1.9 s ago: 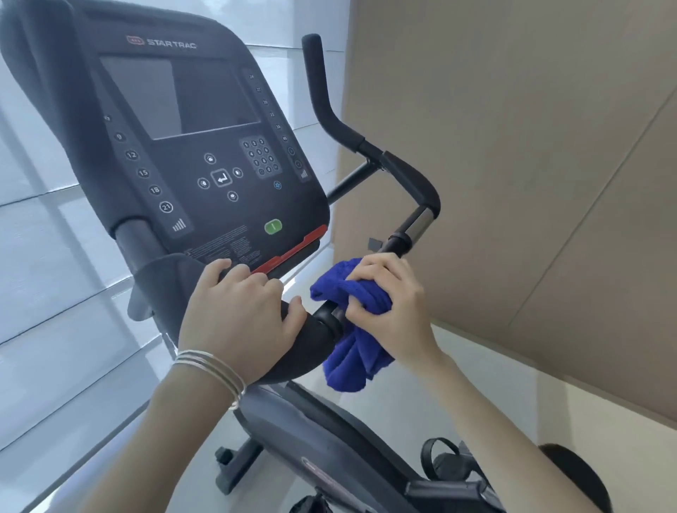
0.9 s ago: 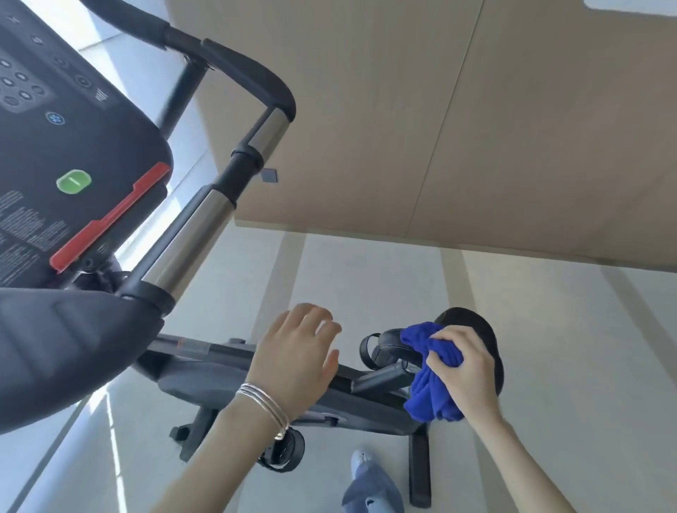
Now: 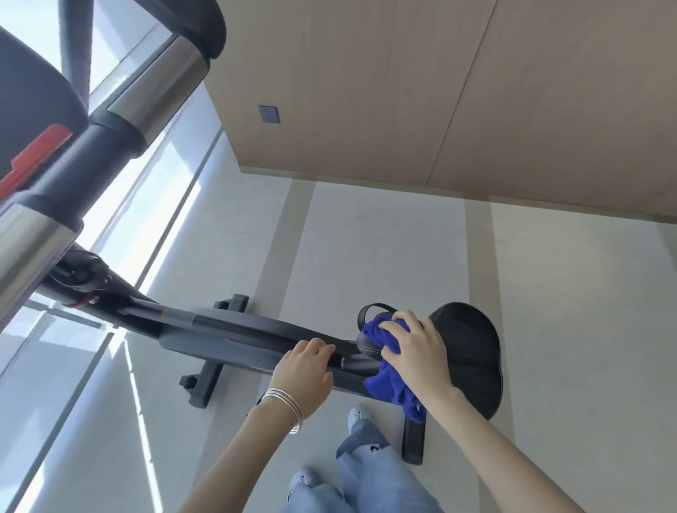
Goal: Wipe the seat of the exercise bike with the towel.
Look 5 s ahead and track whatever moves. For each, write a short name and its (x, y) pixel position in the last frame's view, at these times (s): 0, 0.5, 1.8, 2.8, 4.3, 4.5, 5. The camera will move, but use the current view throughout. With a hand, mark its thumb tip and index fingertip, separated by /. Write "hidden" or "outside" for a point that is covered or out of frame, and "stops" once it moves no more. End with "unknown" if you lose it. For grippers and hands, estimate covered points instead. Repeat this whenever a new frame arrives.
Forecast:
blue towel: (389, 365) (416, 394) (492, 370) (481, 352) (480, 362) (472, 378) (438, 353)
left hand: (333, 362)/(336, 333) (351, 371)/(355, 338) (394, 355)/(397, 327) (392, 354)/(397, 325) (376, 355)/(377, 322) (359, 364)/(358, 330) (346, 357)/(338, 320)
right hand: (387, 352)/(386, 331) (416, 410)/(411, 375) (476, 335)/(477, 316) (444, 346)/(452, 331) (437, 374)/(434, 360) (432, 374)/(428, 361) (378, 353)/(375, 340)

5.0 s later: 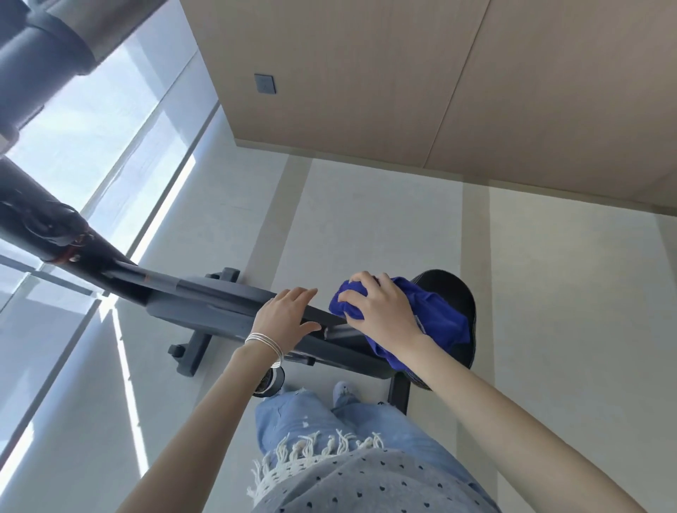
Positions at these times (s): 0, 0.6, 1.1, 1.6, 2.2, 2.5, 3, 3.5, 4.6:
blue towel: (413, 315) (451, 364) (445, 351) (430, 373) (444, 375) (448, 357) (449, 348) (456, 348) (446, 329)
left hand: (321, 318)/(316, 282) (377, 322)/(379, 281) (383, 327)/(387, 287) (383, 329)/(386, 290) (374, 328)/(383, 289) (373, 328)/(383, 291) (374, 327)/(383, 289) (374, 328)/(382, 290) (346, 319)/(346, 290)
right hand: (353, 315)/(350, 301) (444, 363)/(445, 343) (427, 329)/(427, 314) (406, 364)/(407, 348) (440, 360)/(441, 344) (450, 323)/(453, 309) (447, 308)/(451, 293) (451, 316)/(454, 299) (397, 323)/(396, 306)

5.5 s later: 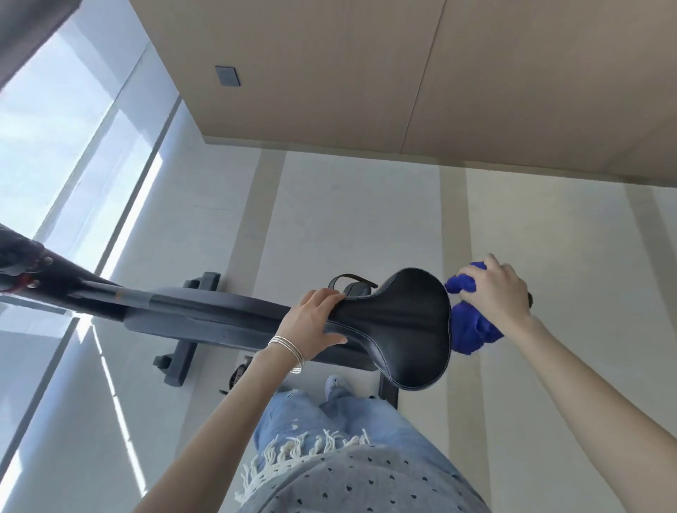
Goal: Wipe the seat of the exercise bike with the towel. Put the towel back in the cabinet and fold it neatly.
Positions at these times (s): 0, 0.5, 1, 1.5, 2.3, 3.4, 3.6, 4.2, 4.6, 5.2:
blue towel: (471, 312) (434, 309) (413, 406) outside outside outside outside outside outside outside
left hand: (347, 334)/(344, 291) (354, 333)/(353, 292) (349, 370)/(356, 316) (387, 475)/(399, 427) outside outside outside outside outside outside
right hand: (466, 292)/(462, 279) (425, 312)/(421, 294) (397, 411)/(399, 393) outside/(470, 492) outside outside outside outside outside unknown

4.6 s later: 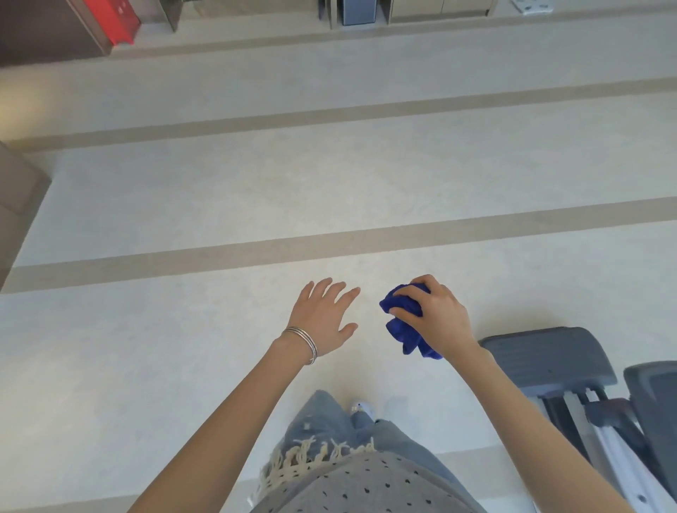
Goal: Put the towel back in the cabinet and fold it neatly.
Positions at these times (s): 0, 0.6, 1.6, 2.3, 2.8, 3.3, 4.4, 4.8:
blue towel: (406, 319) (419, 196) (478, 65) (475, 13) outside outside outside outside
left hand: (354, 319)/(355, 283) (368, 200)/(370, 176) (441, 76)/(439, 60) (445, 27)/(444, 15) outside outside outside outside
right hand: (395, 306)/(395, 299) (411, 183)/(410, 180) (472, 55)/(469, 57) (471, 3)/(468, 7) outside outside outside outside

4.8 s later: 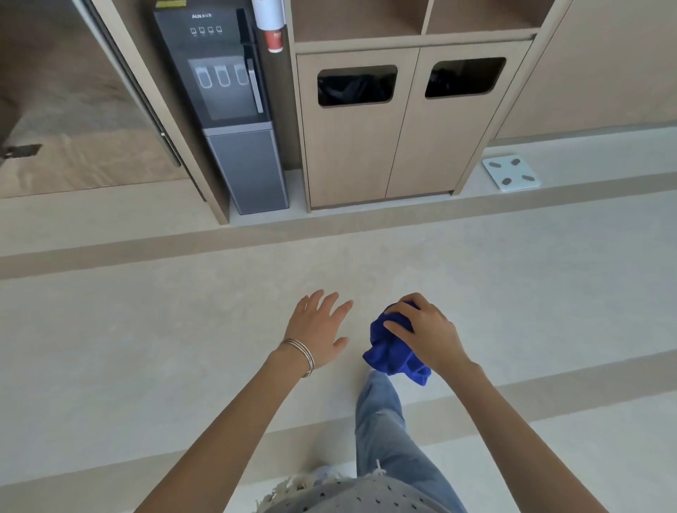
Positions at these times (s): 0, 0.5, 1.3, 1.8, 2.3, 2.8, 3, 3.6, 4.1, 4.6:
blue towel: (394, 345) (435, 216) (399, 88) (393, 50) (392, 27) (365, 15) (364, 28) stops
left hand: (347, 333)/(350, 295) (396, 225)/(397, 193) (372, 97)/(372, 77) (380, 65)/(374, 50) (369, 30)/(369, 28) outside/(338, 0) (341, 6)/(339, 7) (364, 26)/(368, 27) (342, 12)/(345, 12) (356, 11)/(356, 7)
right hand: (389, 320)/(386, 316) (425, 202)/(422, 201) (396, 74)/(394, 76) (388, 37)/(385, 37) (390, 13)/(386, 11) outside outside (378, 26)/(375, 13) (375, 22)/(371, 10) (374, 3)/outside

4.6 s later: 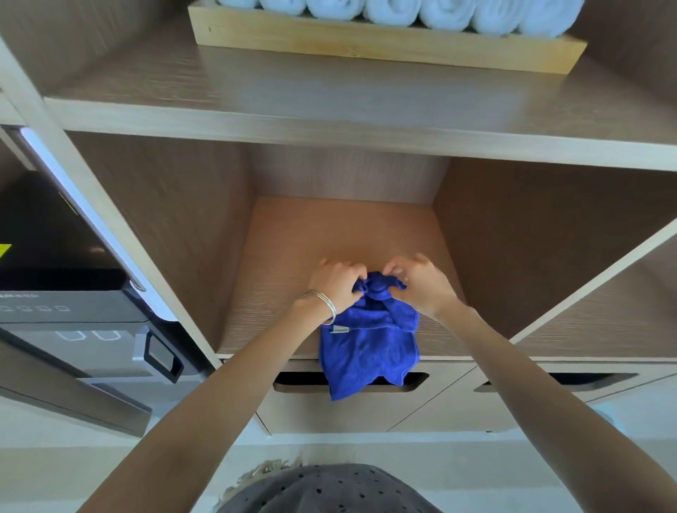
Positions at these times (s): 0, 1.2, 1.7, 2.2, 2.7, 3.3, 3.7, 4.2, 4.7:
blue towel: (369, 331) (366, 319) (365, 316) (368, 317) (363, 315) (354, 306) (332, 292) (345, 300) (356, 307)
left hand: (362, 287)/(364, 274) (358, 306)/(378, 292) (326, 312)/(335, 296) (371, 247)/(377, 243) (346, 281)/(366, 275) (319, 281)/(322, 260) (296, 303)/(298, 281) (325, 341)/(324, 317) (335, 366)/(330, 331)
right hand: (398, 288)/(384, 275) (388, 335)/(394, 317) (376, 315)/(375, 302) (410, 293)/(398, 287) (398, 324)/(389, 317) (373, 303)/(369, 279) (383, 316)/(379, 307) (407, 360)/(405, 328) (436, 337)/(423, 331)

